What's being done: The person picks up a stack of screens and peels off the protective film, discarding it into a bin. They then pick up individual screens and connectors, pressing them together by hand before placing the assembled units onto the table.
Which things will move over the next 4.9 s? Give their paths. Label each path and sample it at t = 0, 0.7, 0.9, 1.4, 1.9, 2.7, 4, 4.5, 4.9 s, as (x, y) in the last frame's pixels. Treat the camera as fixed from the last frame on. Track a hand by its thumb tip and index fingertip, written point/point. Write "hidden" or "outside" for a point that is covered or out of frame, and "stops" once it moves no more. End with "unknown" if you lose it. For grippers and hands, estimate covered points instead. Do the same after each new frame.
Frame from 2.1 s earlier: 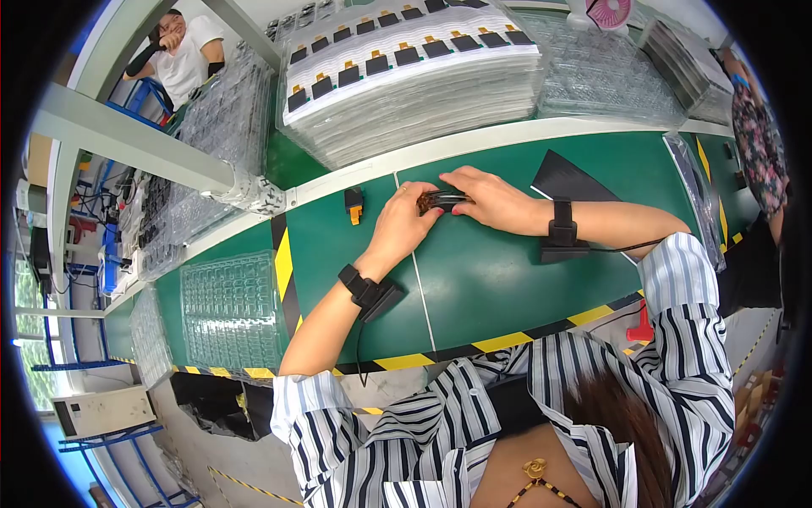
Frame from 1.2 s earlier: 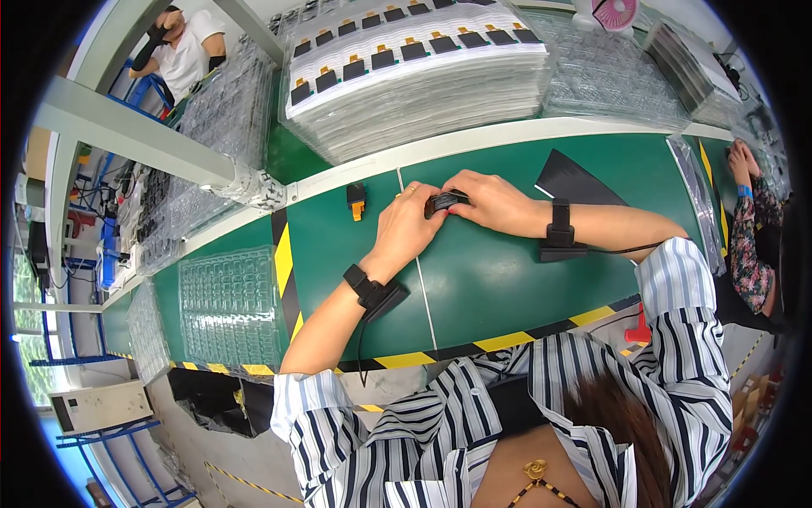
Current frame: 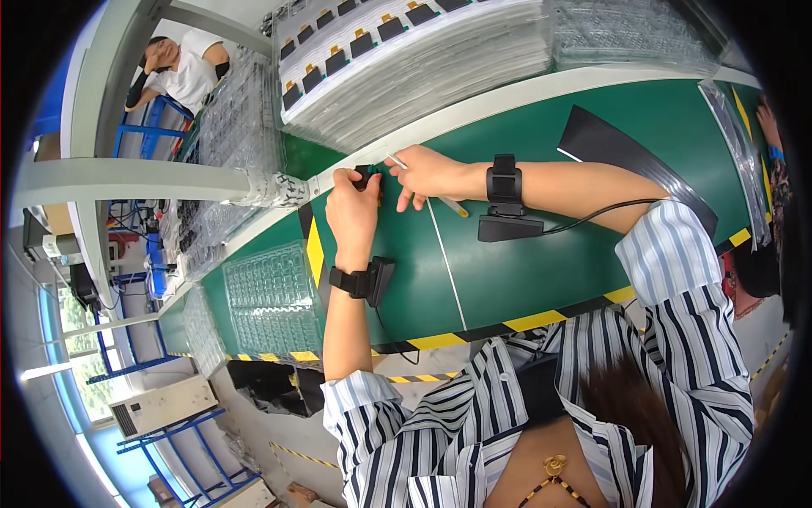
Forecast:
stack of black screens with orange connectors: hidden hidden hidden hidden hidden (285, 40) (319, 22) (322, 12) (312, 24)
metal tweezers: (429, 188) (406, 150) hidden hidden hidden hidden outside outside hidden
left hand: (379, 176)/(356, 178) (352, 164)/(327, 154) (283, 113)/(275, 109) (276, 59)/(278, 51) (286, 58)/(285, 60) (285, 33)/(281, 38) (322, 20)/(317, 24) (321, 8)/(321, 8) (303, 24)/(307, 18)
right hand: (397, 179)/(393, 168) (417, 164)/(396, 153) (416, 24)/(398, 10) outside outside outside outside outside outside

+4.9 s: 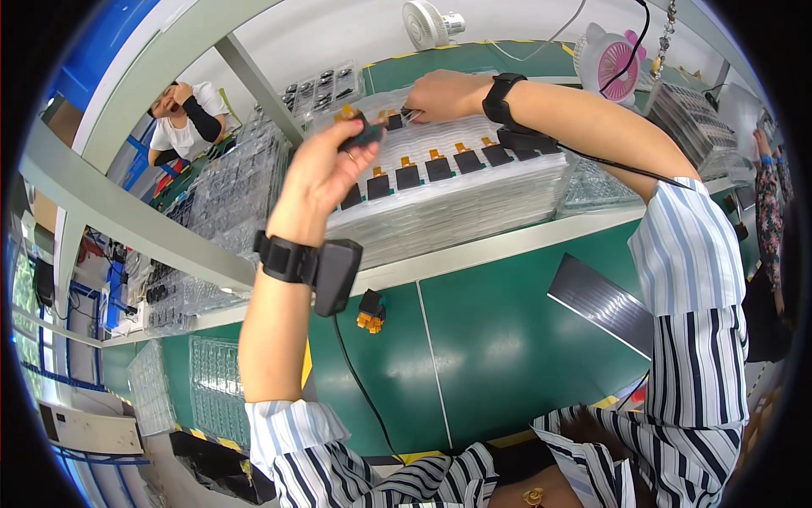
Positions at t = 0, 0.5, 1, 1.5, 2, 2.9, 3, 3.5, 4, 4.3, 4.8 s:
stack of black screens with orange connectors: (360, 132) (389, 157) (428, 248) (445, 283) (449, 289) (454, 289) (453, 290) (439, 275) (417, 281) (432, 278) (438, 282)
metal tweezers: hidden hidden hidden (514, 263) (399, 115) (359, 144) (355, 148) (332, 192) (463, 261) (360, 185) (410, 133)
left hand: (353, 129)/(357, 123) (380, 146)/(391, 141) (400, 229)/(424, 223) (423, 265)/(446, 260) (429, 274)/(452, 273) (436, 275)/(451, 277) (439, 276)/(452, 276) (418, 263)/(443, 261) (399, 263)/(421, 259) (408, 265)/(432, 262) (415, 270)/(438, 267)
right hand: (420, 121)/(425, 113) (406, 131)/(400, 113) (459, 269)/(448, 242) (480, 289)/(479, 281) (409, 113)/(415, 110) (348, 142)/(351, 131) (333, 180)/(336, 165) (334, 192)/(341, 178) (438, 284)/(433, 274) (364, 198)/(361, 184) (375, 172)/(375, 159)

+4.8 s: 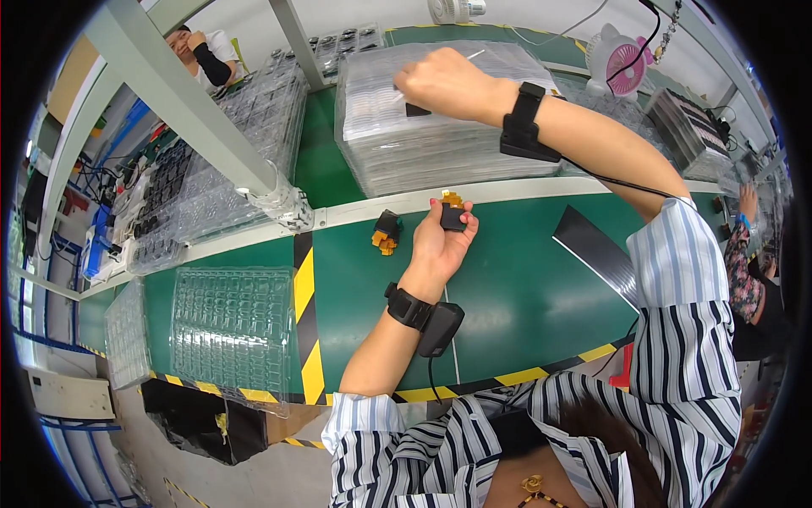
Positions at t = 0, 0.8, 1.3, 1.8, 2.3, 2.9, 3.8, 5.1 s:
stack of black screens with orange connectors: (453, 216) (455, 218) (456, 221) (456, 224) (458, 226) (454, 225) (435, 219) (450, 234)
metal tweezers: (450, 71) (448, 100) (476, 90) (504, 85) hidden hidden (500, 224) hidden
right hand: (412, 99)/(413, 89) (450, 103)/(457, 98) (478, 99)/(480, 89) (507, 99)/(501, 87) (519, 111)/(514, 97) (530, 90)/(533, 80) (454, 245)/(464, 231) (548, 101)/(556, 99)

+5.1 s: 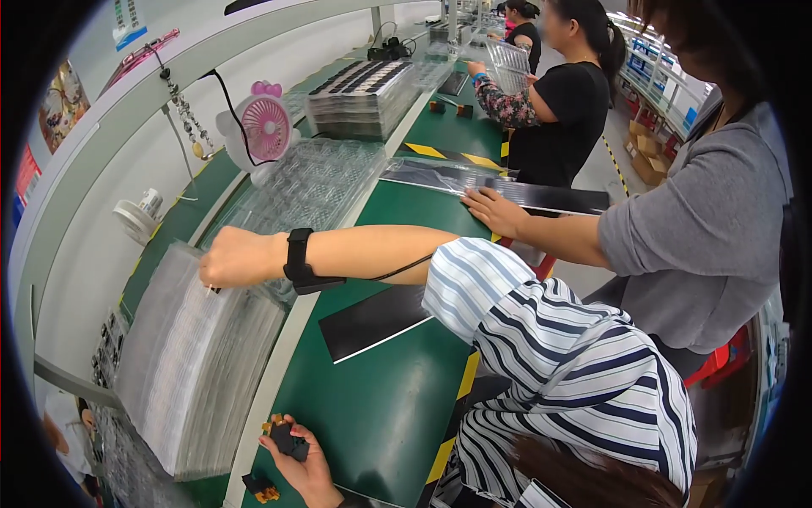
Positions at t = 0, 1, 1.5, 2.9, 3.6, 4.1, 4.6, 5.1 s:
stack of black screens with orange connectors: (288, 439) (288, 442) (294, 440) (289, 424) (300, 411) (304, 410) (299, 400) (289, 397)
metal tweezers: hidden (311, 392) hidden hidden hidden hidden (305, 377) (296, 372)
left hand: (259, 435)/(273, 419) (258, 435)/(270, 418) (273, 437)/(280, 418) (269, 441)/(277, 416) (296, 420)/(300, 406) (310, 418)/(283, 404) (308, 408)/(278, 389) (303, 405)/(265, 382)
right hand: (215, 284)/(217, 273) (309, 443)/(302, 433) (322, 452)/(304, 432) (314, 434)/(286, 412) (312, 416)/(287, 401) (317, 411)/(296, 403) (312, 392)/(289, 373) (299, 388)/(282, 375)

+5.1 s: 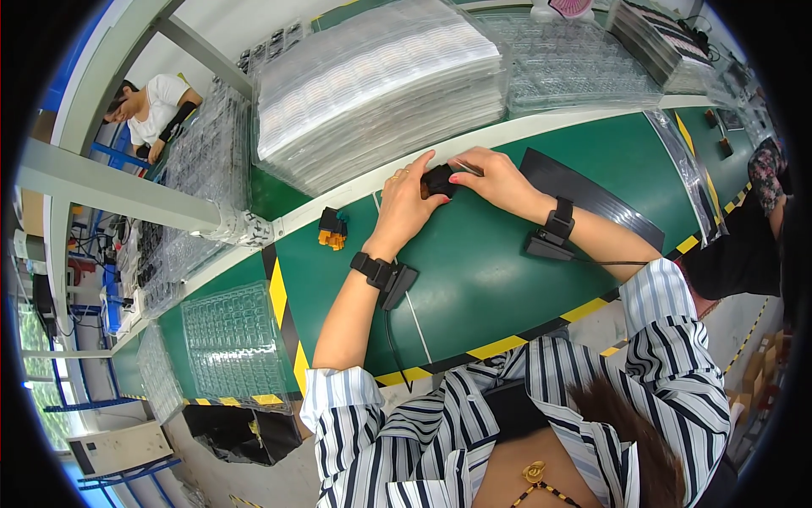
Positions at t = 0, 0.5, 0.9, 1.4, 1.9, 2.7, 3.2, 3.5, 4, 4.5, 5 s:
stack of black screens with orange connectors: (439, 180) (438, 192) (444, 195) (451, 194) (439, 176) (445, 161) (442, 165) (445, 160) (442, 164) (463, 197) (464, 206)
metal tweezers: (467, 168) (457, 187) (455, 188) (462, 187) (483, 188) (490, 184) (489, 188) (489, 190) (487, 190) (479, 198) (472, 206)
left hand: (441, 197)/(432, 151) (434, 210)/(416, 153) (398, 202)/(387, 173) (391, 186)/(390, 186) (420, 183)/(421, 174) (426, 169)/(431, 169) (423, 170)/(424, 170) (422, 174)/(422, 173) (430, 173)/(440, 170) (455, 202)/(430, 157) (464, 222)/(452, 166)
right hand: (456, 181)/(451, 159) (454, 202)/(442, 175) (457, 204)/(449, 180) (457, 202)/(452, 180) (446, 185)/(441, 167) (457, 167)/(456, 156) (456, 175)/(455, 165) (458, 167)/(453, 164) (454, 173)/(449, 165) (476, 208)/(464, 177) (475, 212)/(462, 179)

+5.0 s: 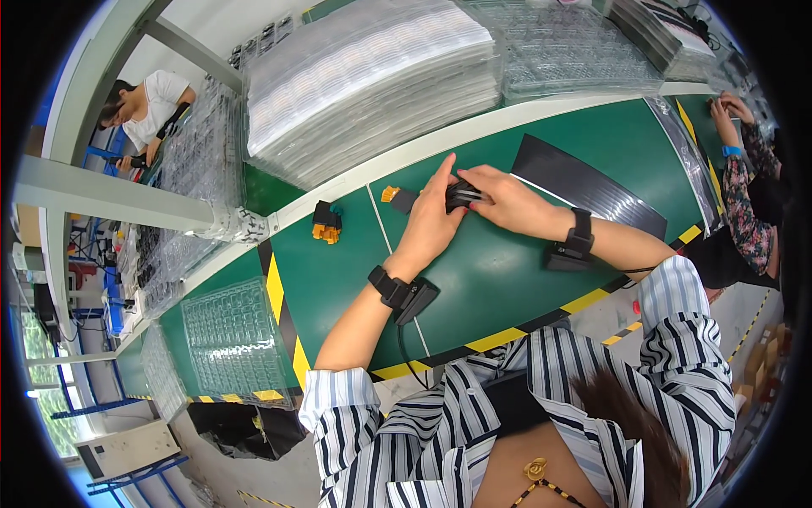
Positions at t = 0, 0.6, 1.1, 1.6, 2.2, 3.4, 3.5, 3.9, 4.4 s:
stack of black screens with orange connectors: (462, 194) (386, 238) (396, 231) (395, 234) (399, 243) (424, 231) (423, 229) (418, 221) (421, 221)
metal tweezers: (471, 194) hidden hidden hidden hidden (440, 234) (442, 230) (440, 213) (432, 226)
single black screen with orange connector: (401, 199) (399, 205) (398, 222) hidden hidden hidden hidden hidden hidden
left hand: (462, 211)/(450, 154) (391, 252)/(365, 198) (399, 248)/(367, 188) (400, 253)/(363, 194) (400, 263)/(376, 201) (427, 245)/(406, 185) (427, 245)/(406, 184) (425, 239)/(398, 179) (429, 236)/(403, 171)
right hand: (474, 200)/(459, 167) (412, 205)/(413, 189) (414, 212)/(406, 204) (406, 210)/(401, 205) (434, 233)/(426, 220) (441, 242)/(425, 200) (443, 240)/(430, 197) (449, 227)/(437, 191) (439, 230)/(425, 200)

